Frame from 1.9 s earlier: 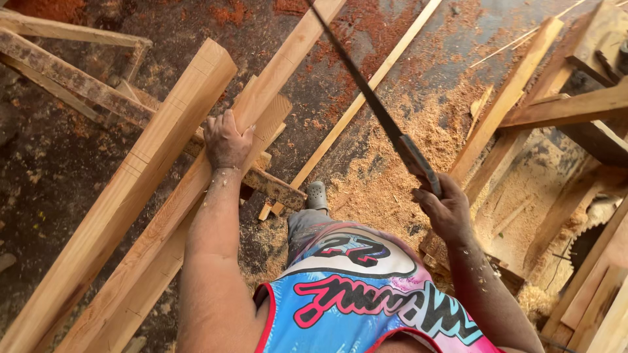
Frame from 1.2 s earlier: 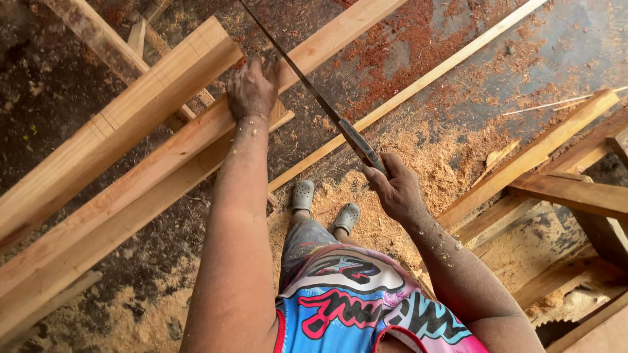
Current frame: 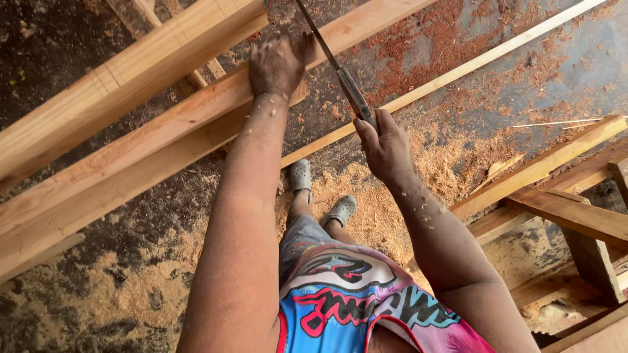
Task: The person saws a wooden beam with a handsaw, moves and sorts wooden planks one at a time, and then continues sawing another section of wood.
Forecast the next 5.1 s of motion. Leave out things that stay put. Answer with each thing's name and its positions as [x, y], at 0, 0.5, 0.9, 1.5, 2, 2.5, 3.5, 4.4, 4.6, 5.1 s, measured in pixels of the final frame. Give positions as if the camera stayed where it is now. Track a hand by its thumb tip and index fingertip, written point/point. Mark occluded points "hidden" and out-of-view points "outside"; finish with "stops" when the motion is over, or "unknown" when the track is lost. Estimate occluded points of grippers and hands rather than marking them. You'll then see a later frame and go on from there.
handsaw: [336, 65] [351, 79] [363, 102] [357, 91] [330, 40] [341, 35] [373, 123] [350, 55] [383, 137] [371, 109]
left hand: [294, 49]/[289, 40] [300, 67]/[275, 41] [302, 73]/[273, 39] [300, 68]/[274, 40] [301, 61]/[283, 36] [308, 70]/[282, 45] [304, 66]/[276, 42] [304, 67]/[280, 42] [302, 70]/[274, 44] [305, 66]/[278, 41]
right hand: [361, 125]/[363, 131] [392, 134]/[381, 139] [404, 189]/[403, 189] [390, 168]/[391, 171] [351, 86]/[355, 91] [363, 79]/[362, 85] [414, 221]/[412, 218] [369, 105]/[371, 113] [424, 231]/[420, 223] [403, 187]/[402, 188]

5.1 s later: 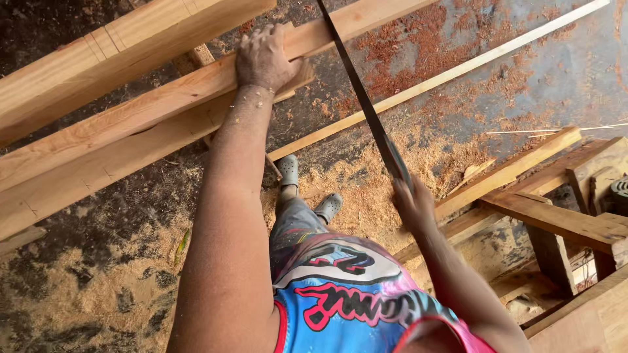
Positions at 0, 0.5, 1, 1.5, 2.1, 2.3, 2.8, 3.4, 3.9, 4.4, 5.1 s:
handsaw: [367, 106] [359, 73] [348, 47] [351, 45] [349, 43] [371, 109] [363, 74] [370, 105] [363, 77] [349, 37] [362, 62]
left hand: [306, 59]/[280, 33] [306, 57]/[283, 32] [308, 49]/[293, 22] [308, 60]/[289, 35] [310, 58]/[287, 31] [311, 61]/[288, 32] [307, 56]/[287, 31] stops
right hand: [396, 181]/[394, 183] [378, 129]/[375, 134] [365, 92]/[366, 93] [358, 83]/[357, 82] [360, 89]/[361, 88] [398, 181]/[395, 178] [382, 131]/[382, 140] [397, 176]/[394, 175] [382, 133]/[382, 135] [367, 92]/[368, 95] [382, 119]/[381, 122]

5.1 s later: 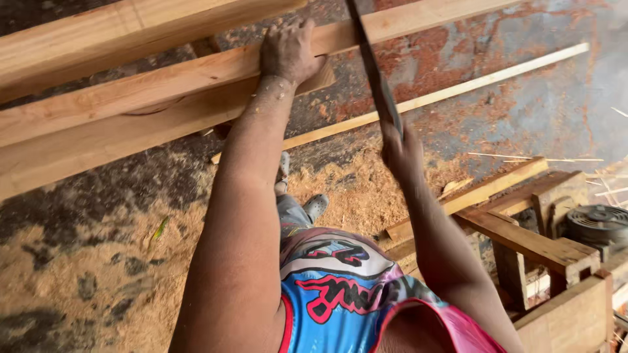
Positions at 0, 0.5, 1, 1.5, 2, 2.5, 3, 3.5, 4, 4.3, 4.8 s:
handsaw: [375, 75] [363, 43] [357, 59] [360, 76] [380, 135] [385, 146] [381, 125] [372, 102] [377, 76] [383, 119] [382, 130]
left hand: [325, 56]/[308, 29] [327, 61]/[311, 34] [314, 56]/[308, 48] [324, 63]/[305, 43] [322, 67]/[307, 35] [321, 67]/[305, 34] [324, 66]/[307, 34] [324, 65]/[308, 33] [329, 64]/[309, 31] [327, 65]/[310, 27] [326, 67]/[307, 32]
right hand: [388, 132]/[384, 133] [377, 99]/[376, 103] [366, 113]/[365, 112] [379, 136]/[382, 135] [399, 190]/[396, 190] [408, 218]/[404, 213] [399, 199]/[396, 197] [387, 165]/[387, 170] [380, 129]/[378, 136] [397, 176]/[396, 183] [404, 210]/[399, 200]

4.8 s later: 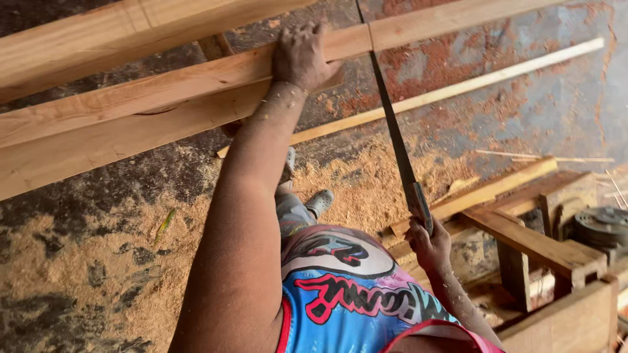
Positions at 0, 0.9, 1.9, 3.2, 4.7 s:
handsaw: [394, 129] [394, 76] [387, 52] [389, 97] [391, 49]
left hand: [339, 63]/[321, 26] [341, 58]/[324, 24] [332, 50]/[328, 18] [342, 64]/[326, 24] [346, 59]/[330, 14]
right hand: [414, 211]/[409, 201] [399, 121]/[398, 134] [393, 89]/[394, 92] [398, 154]/[397, 152] [398, 78]/[397, 80]

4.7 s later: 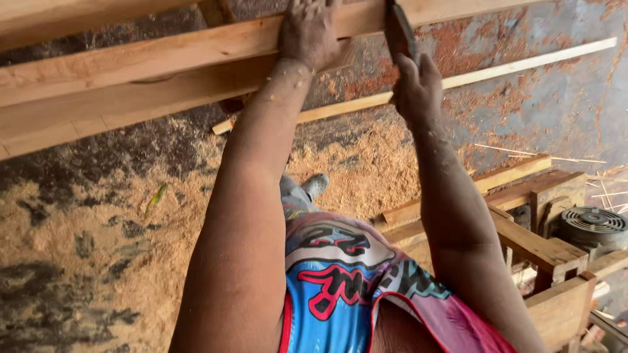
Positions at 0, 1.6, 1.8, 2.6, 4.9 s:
handsaw: [398, 31] [394, 122] [368, 98] [428, 160] hidden
left hand: [350, 39]/outside [342, 44]/outside [348, 41]/outside [334, 43]/outside unknown
right hand: [404, 63]/[401, 65] [414, 187]/[411, 188] [385, 145]/[382, 150] [418, 211]/[411, 212] [387, 83]/[393, 71]

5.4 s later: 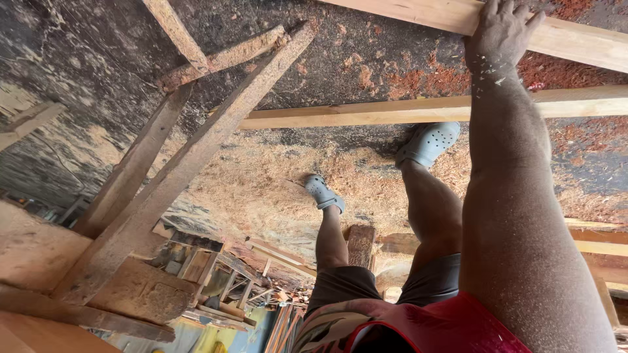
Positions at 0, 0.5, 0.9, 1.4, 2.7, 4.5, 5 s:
short wooden beam section: [481, 20] [519, 227] outside outside outside outside outside
right hand: [462, 40]/outside [500, 197]/[529, 187] outside outside outside unknown

